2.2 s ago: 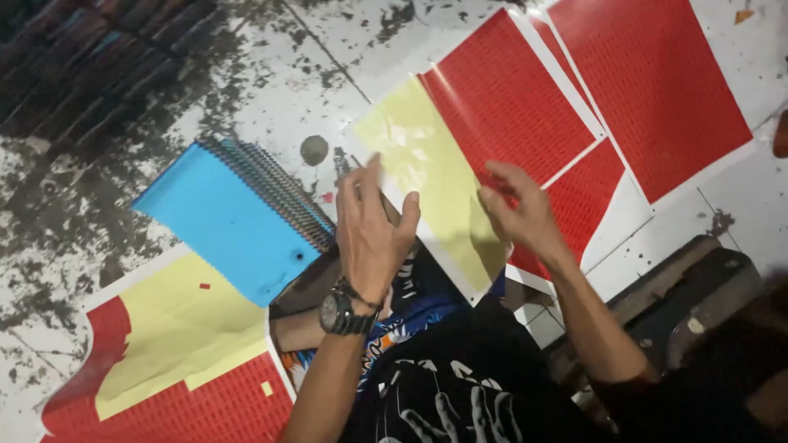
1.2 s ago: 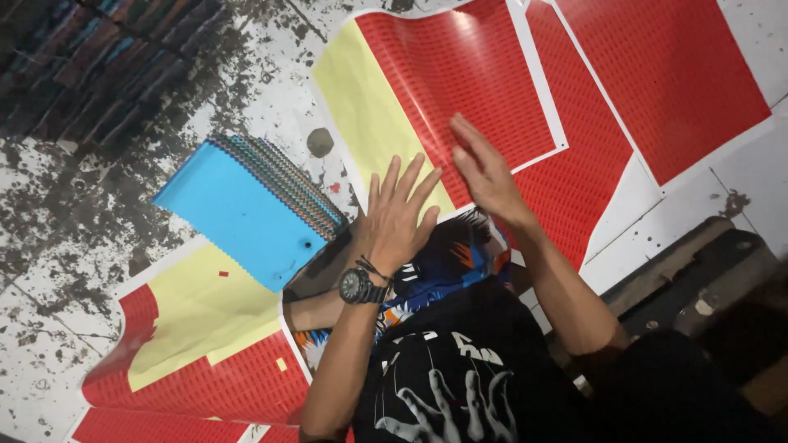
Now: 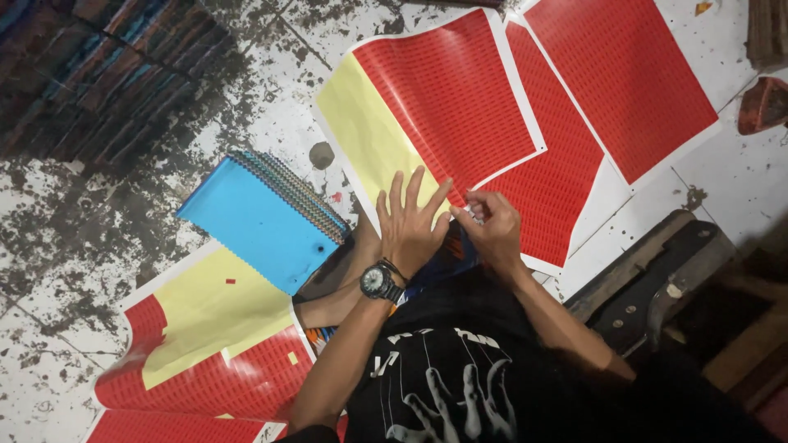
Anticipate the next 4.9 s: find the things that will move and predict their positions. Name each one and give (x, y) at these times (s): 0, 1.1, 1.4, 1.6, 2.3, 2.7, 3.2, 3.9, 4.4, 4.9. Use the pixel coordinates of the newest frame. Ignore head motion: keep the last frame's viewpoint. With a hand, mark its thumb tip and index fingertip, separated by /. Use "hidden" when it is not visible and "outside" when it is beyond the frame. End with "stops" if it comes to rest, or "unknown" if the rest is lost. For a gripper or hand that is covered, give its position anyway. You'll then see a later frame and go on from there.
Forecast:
small red sticker: hidden hidden hidden hidden (463, 201) hidden hidden (429, 183) hidden hidden
left hand: (447, 210)/(451, 180) (451, 222)/(455, 202) (472, 217)/(461, 203) (461, 207)/(456, 206) (462, 220)/(444, 176) (455, 219)/(435, 177) (449, 224)/(434, 175) (451, 208)/(412, 177) (448, 219)/(437, 174) (449, 214)/(421, 177)
right hand: (451, 210)/(466, 197) (459, 213)/(468, 212) (472, 219)/(473, 211) (462, 214)/(479, 194) (465, 217)/(471, 207) (449, 212)/(463, 200) (447, 213)/(457, 208) (454, 223)/(455, 203) (447, 205)/(458, 196) (453, 212)/(457, 207)

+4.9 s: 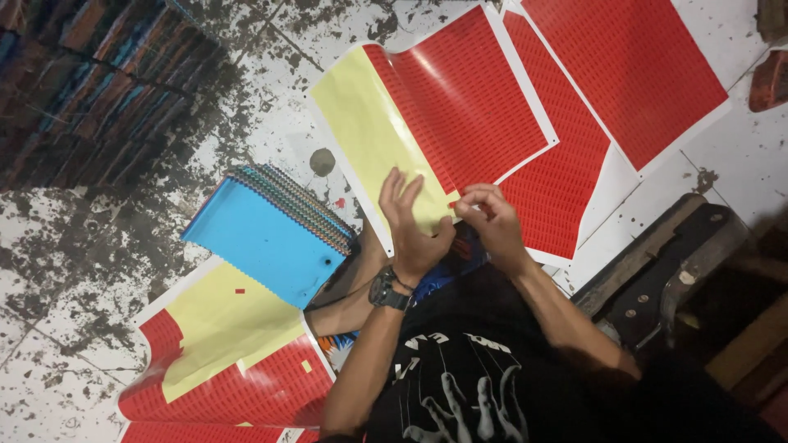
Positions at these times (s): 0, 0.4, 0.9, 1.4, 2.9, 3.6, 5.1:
blue fabric swatch book: (271, 234) (271, 234) (271, 234) (271, 234) (271, 234) (271, 234) (283, 246)
small red sticker: hidden hidden hidden (469, 191) (280, 272) (229, 255) hidden
left hand: (451, 212)/(421, 176) (441, 198)/(410, 173) (446, 197)/(408, 170) (441, 198)/(400, 158) (244, 284)/(277, 272) (237, 285)/(208, 273) (206, 283)/(165, 272)
right hand: (456, 209)/(459, 204) (445, 199)/(461, 181) (450, 199)/(457, 195) (445, 193)/(460, 177) (303, 254)/(297, 254) (240, 251)/(242, 248) (230, 231)/(239, 227)

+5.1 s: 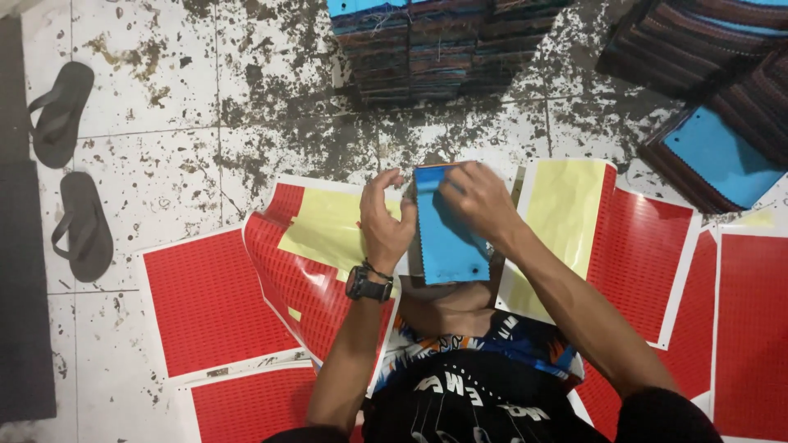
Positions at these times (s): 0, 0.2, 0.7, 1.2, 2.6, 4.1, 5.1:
left hand: (405, 200)/(398, 170) (402, 200)/(408, 169) (412, 196)/(411, 179) (412, 196)/(420, 172) (420, 191)/(418, 178) (407, 180)/(406, 164) (422, 193)/(426, 169)
right hand: (442, 185)/(447, 188) (437, 206)/(433, 195) (433, 183)/(430, 185) (430, 184)/(430, 180) (435, 174)/(431, 176) (437, 173)/(435, 175) (438, 159)/(442, 163)

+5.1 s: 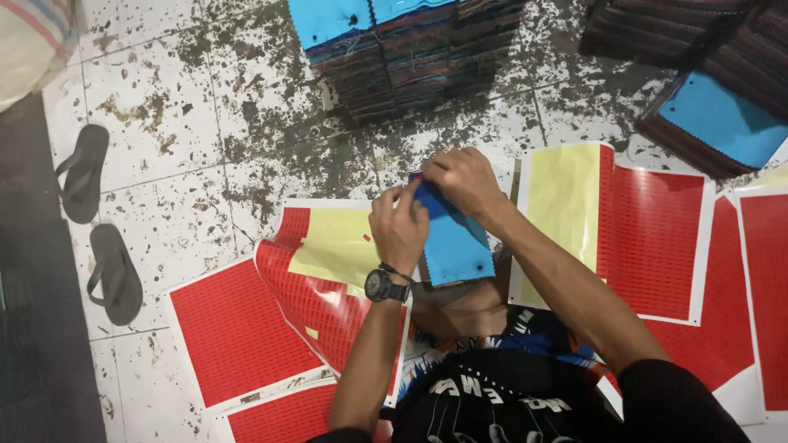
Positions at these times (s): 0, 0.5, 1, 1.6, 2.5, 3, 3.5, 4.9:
small red sticker: hidden (395, 210) (405, 210) (416, 209) (416, 181) hidden hidden hidden
left hand: (416, 206)/(416, 183) (394, 168)/(399, 156) (388, 171)/(386, 163) (397, 172)/(398, 162) (415, 201)/(415, 193) (414, 205)/(415, 184) (394, 198)/(397, 184) (415, 202)/(417, 189)
right hand: (427, 171)/(432, 175) (430, 213)/(423, 199) (428, 209)/(425, 209) (426, 207)/(422, 211) (428, 185)/(427, 186) (426, 186)/(432, 176) (432, 175)/(436, 181) (429, 185)/(424, 185)

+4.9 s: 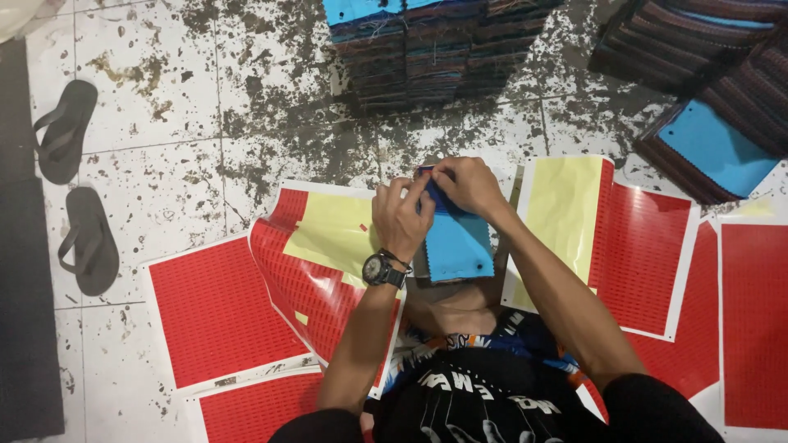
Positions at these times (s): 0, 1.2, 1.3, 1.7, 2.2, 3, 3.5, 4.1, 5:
left hand: (424, 192)/(428, 179) (415, 189)/(428, 189) (413, 187)/(429, 183) (414, 177)/(430, 183) (429, 201)/(437, 180) (435, 202)/(447, 181) (560, 283)/(582, 266) (573, 295)/(592, 276) (576, 304)/(595, 279)
right hand: (438, 178)/(434, 178) (457, 218)/(441, 191) (457, 213)/(446, 183) (462, 199)/(448, 177) (466, 282)/(470, 285) (459, 307)/(454, 292) (567, 293)/(580, 286) (578, 288)/(583, 287) (585, 294)/(591, 293)

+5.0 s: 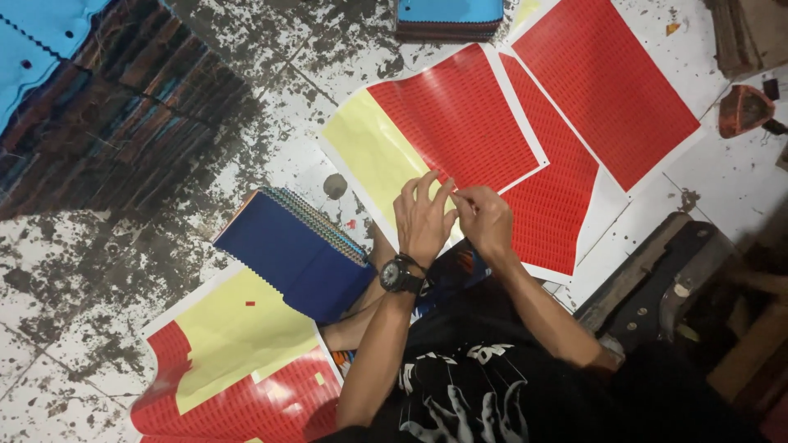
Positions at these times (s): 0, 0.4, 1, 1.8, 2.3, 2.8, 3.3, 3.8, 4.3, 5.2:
small red sticker: hidden hidden hidden hidden (446, 193) (419, 174) (389, 152) (374, 150) (360, 148) (357, 142)
small red sticker: hidden hidden hidden hidden hidden hidden (438, 194) (410, 176) (378, 155) hidden
left hand: (456, 213)/(451, 182) (455, 194)/(449, 193) (449, 216)/(433, 173) (445, 212)/(419, 167) (446, 202)/(394, 167) (438, 208)/(399, 164) (441, 196)/(388, 158) (435, 203)/(400, 159) (382, 170)/(362, 150) (387, 164)/(355, 142)
right hand: (456, 200)/(459, 195) (459, 205)/(454, 194) (448, 197)/(453, 193) (444, 193)/(453, 184) (458, 204)/(451, 196) (436, 188)/(444, 180) (446, 212)/(441, 191) (434, 188)/(444, 180) (416, 217)/(421, 210) (425, 190)/(428, 183)

